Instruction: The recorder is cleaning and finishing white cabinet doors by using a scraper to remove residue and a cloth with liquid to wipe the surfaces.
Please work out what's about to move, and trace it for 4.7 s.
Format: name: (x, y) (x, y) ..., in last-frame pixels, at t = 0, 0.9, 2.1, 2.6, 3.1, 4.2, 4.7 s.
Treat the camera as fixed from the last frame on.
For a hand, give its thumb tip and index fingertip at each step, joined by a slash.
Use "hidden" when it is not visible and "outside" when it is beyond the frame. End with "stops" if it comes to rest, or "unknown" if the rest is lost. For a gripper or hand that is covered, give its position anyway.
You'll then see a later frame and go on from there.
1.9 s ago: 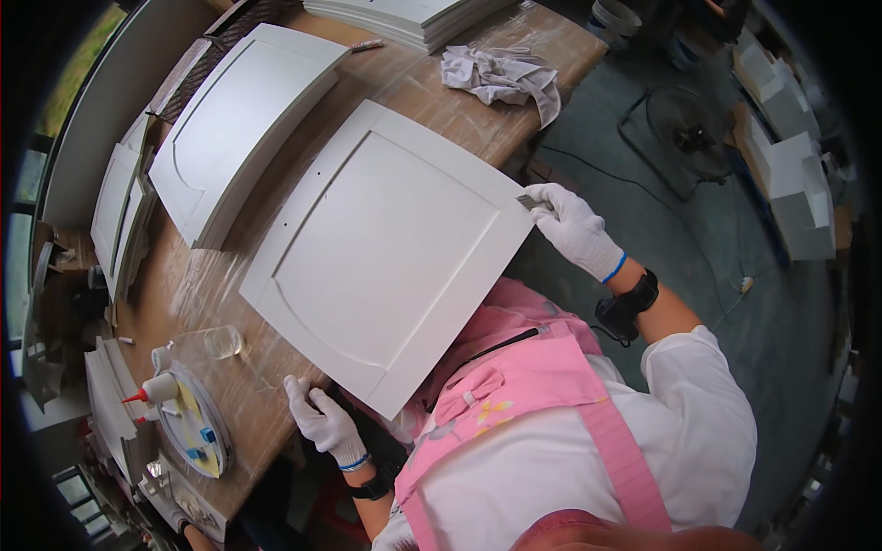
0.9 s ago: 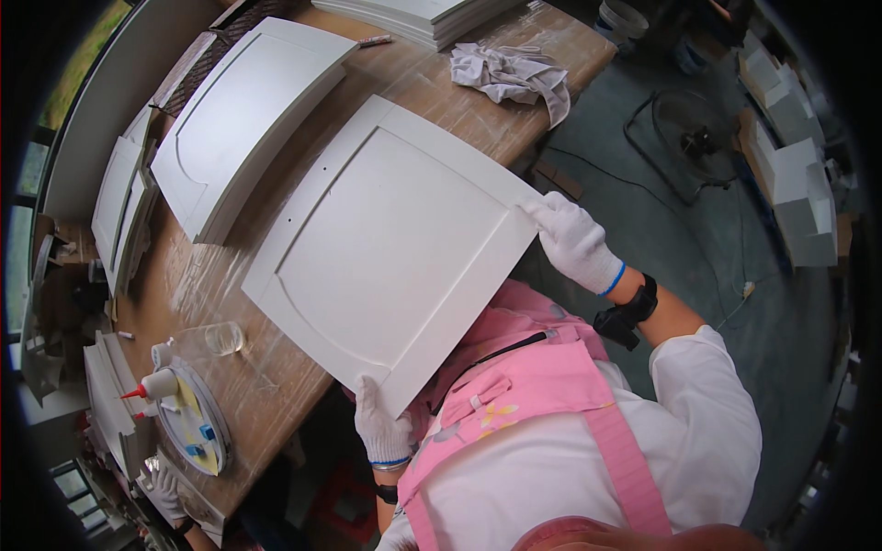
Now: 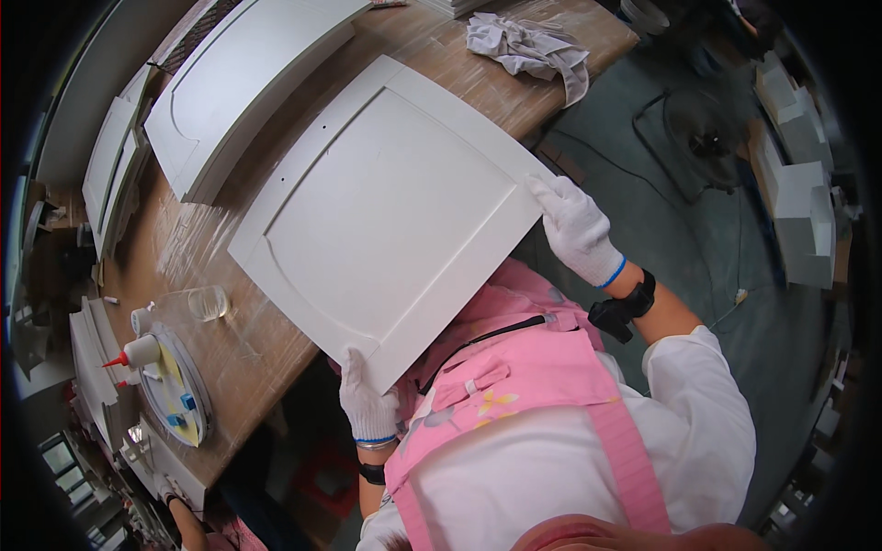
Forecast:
white cabinet door with arched panel: (390, 214) (374, 210) (370, 207) (381, 196) (386, 190) (653, 39) (769, 246)
small metal scraper blade: hidden (392, 297) (390, 269) (399, 228) hidden hidden hidden
left hand: (345, 350)/(356, 338) (362, 359)/(388, 333) (363, 351)/(380, 331) (350, 332)/(362, 316) (348, 319)/(359, 304) (606, 268)/(614, 221) (700, 284)/(743, 277)
right hand: (550, 210)/(529, 180) (425, 295)/(386, 295) (410, 270)/(385, 258) (418, 226)/(395, 217) (460, 33)/(462, 18) (640, 140)/(611, 132) (706, 201)/(695, 182)

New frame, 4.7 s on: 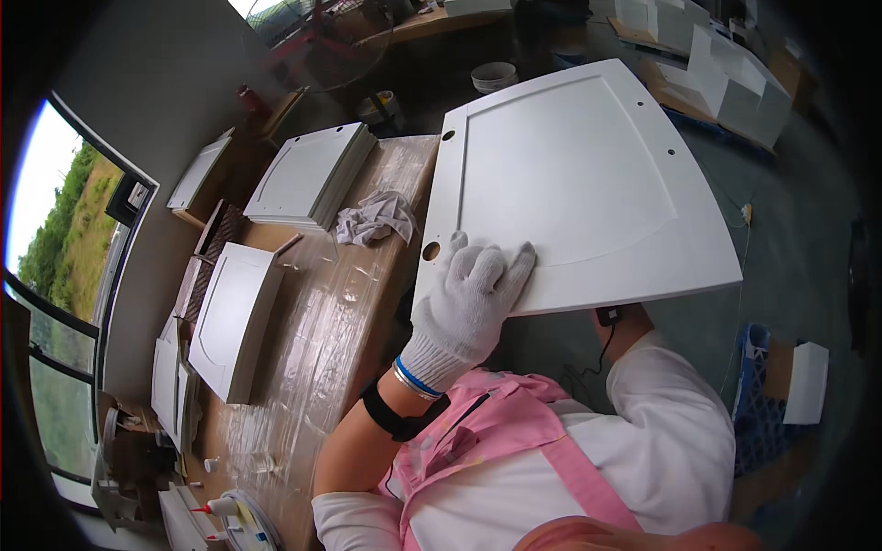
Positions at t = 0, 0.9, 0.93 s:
white cabinet door with arched panel: (572, 186) (264, 244) (265, 261)
left hand: (495, 295)/(526, 251) (309, 350)/(297, 334) (292, 365)/(282, 350)
right hand: (552, 205)/(546, 197) (397, 199)/(367, 195) (392, 209)/(364, 206)

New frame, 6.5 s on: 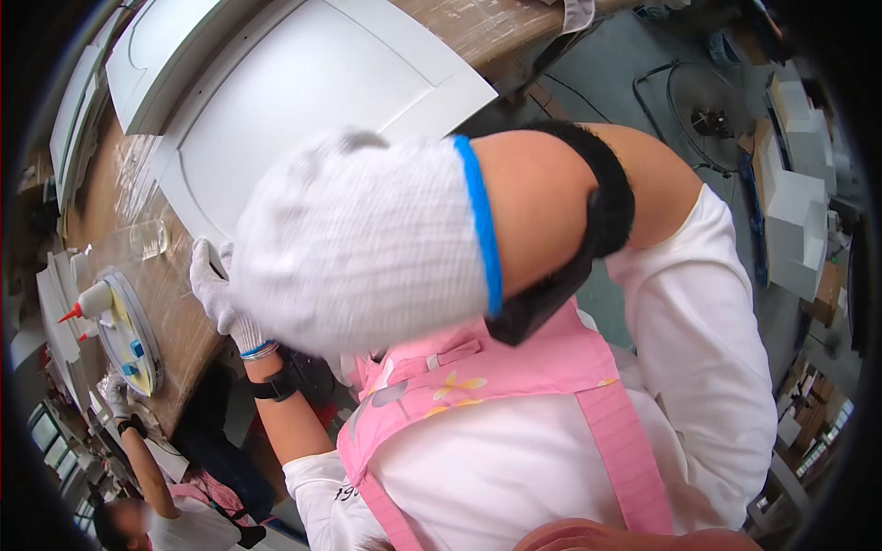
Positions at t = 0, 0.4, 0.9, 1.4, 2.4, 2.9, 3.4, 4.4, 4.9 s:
white cabinet door with arched panel: (317, 110) (299, 124) (283, 132) (290, 133) (289, 125) (293, 123) (268, 145) (300, 120) (301, 109)
crumpled white cloth: (579, 14) (579, 14) outside outside (172, 215) (206, 318) (215, 326) (291, 238) (527, 11)
left hand: (223, 251)/(202, 252) (232, 248)/(208, 243) (237, 279)/(212, 269) (257, 295)/(278, 290) (269, 285)/(293, 289) (268, 284)/(291, 276) (231, 333)/(275, 281) (260, 292)/(273, 273) (259, 277)/(275, 259)
right hand: (322, 312)/(322, 293) (405, 114)/(404, 123) outside outside (246, 202)/(220, 195) (272, 287)/(249, 290) (286, 280)/(263, 290) (342, 234)/(320, 229) outside

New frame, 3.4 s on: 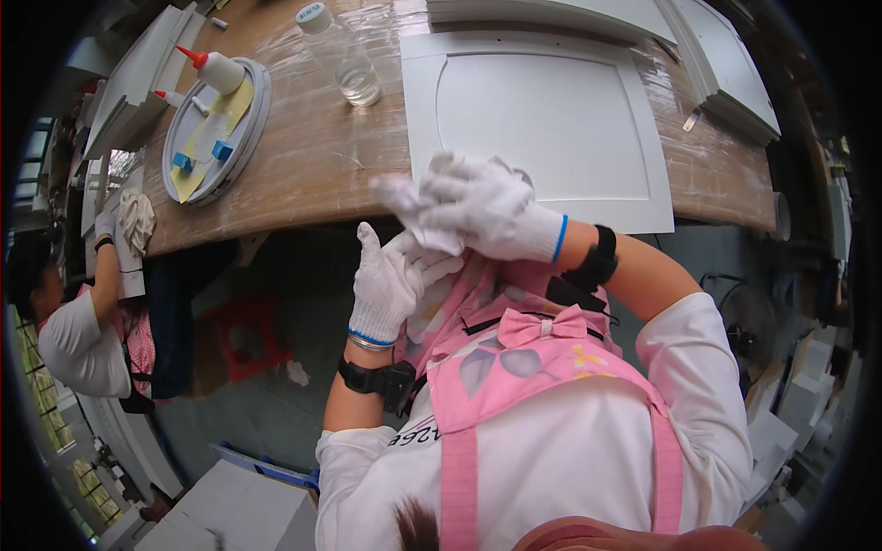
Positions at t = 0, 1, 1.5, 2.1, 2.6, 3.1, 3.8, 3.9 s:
white cabinet door with arched panel: (535, 131) (549, 134) (558, 131) (550, 127) stops
crumpled white cloth: (434, 207) (598, 221) (729, 211) (603, 98) (599, 101) (601, 105) (608, 103) (609, 100)
clear plastic bottle with white cap: (340, 58) (340, 58) (340, 58) (338, 59) (381, 133) (372, 239) (376, 169) (380, 159)
left hand: (361, 223)/(434, 219) (411, 215)/(423, 211) (426, 205)/(443, 204) (361, 67)/(278, 55) (393, 164)/(360, 95) (391, 223)/(413, 180) (386, 159)/(405, 115) (388, 144)/(408, 106)
right hand: (459, 228)/(429, 218) (540, 236)/(533, 220) (743, 205)/(732, 186) (595, 125)/(584, 98) (593, 127)/(592, 98) (585, 123)/(583, 95) (585, 127)/(580, 99) (585, 130)/(581, 100)

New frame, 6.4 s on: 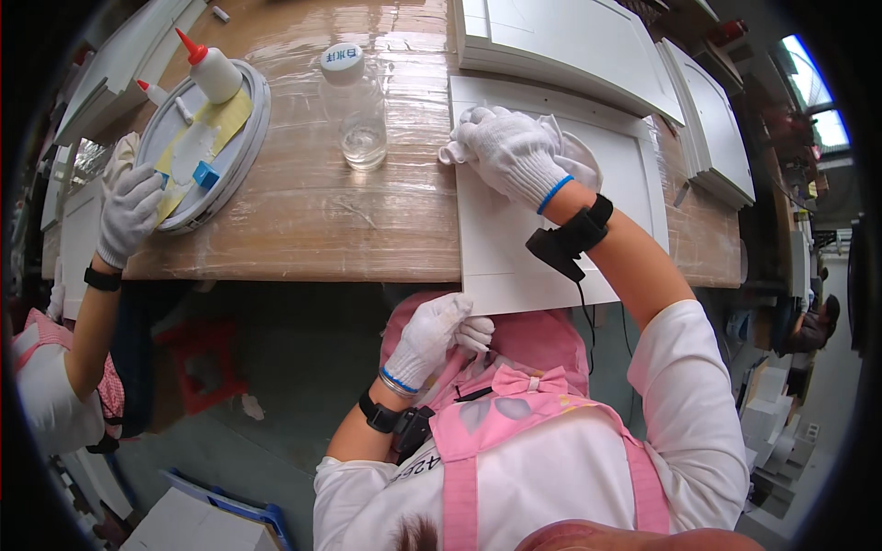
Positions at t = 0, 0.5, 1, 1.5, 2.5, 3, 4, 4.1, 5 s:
crumpled white cloth: (531, 145) (528, 154) (517, 260) (506, 280) (509, 228) (527, 277) (583, 258) (583, 259) (589, 278)
left hand: (468, 294)/(475, 314) (462, 297)/(473, 314) (411, 277)/(481, 295) (396, 279)/(475, 286) (469, 296)/(484, 310) (466, 298)/(480, 305) (439, 250)/(433, 249) (442, 255)/(436, 254) (445, 275)/(417, 246)
right hand: (477, 158)/(467, 155) (458, 162)/(454, 158) (489, 290)/(475, 272) (493, 314)/(474, 305) (472, 268)/(462, 243) (517, 296)/(512, 283) (577, 269)/(577, 255) (577, 269)/(577, 255) (559, 289)/(558, 273)

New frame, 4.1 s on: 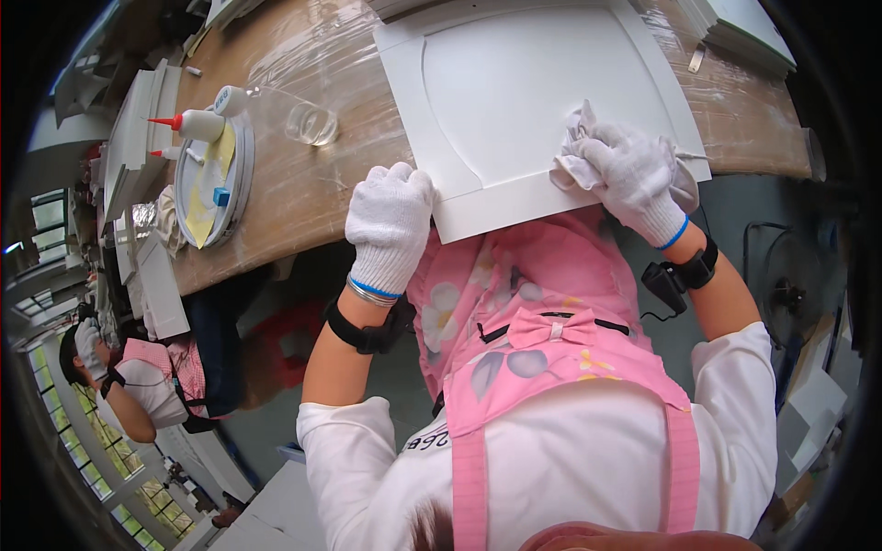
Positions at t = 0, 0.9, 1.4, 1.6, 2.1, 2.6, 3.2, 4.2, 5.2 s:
crumpled white cloth: (593, 157) (601, 178) (634, 169) (638, 172) (672, 182) (691, 188) (718, 142) (549, 21) (740, 203)
left hand: (423, 190)/(416, 191) (434, 208)/(405, 187) (429, 201)/(404, 174) (427, 200)/(400, 175) (428, 201)/(402, 175) (419, 204)/(396, 175) (437, 198)/(411, 169) (449, 210)/(419, 175) (435, 201)/(418, 173)
right hand: (589, 171)/(584, 154) (563, 197)/(559, 179) (621, 165)/(617, 154) (632, 173)/(634, 162) (667, 179)/(661, 167) (639, 188)/(642, 174) (710, 108)/(707, 104) (521, 36)/(519, 22) (760, 175)/(745, 148)

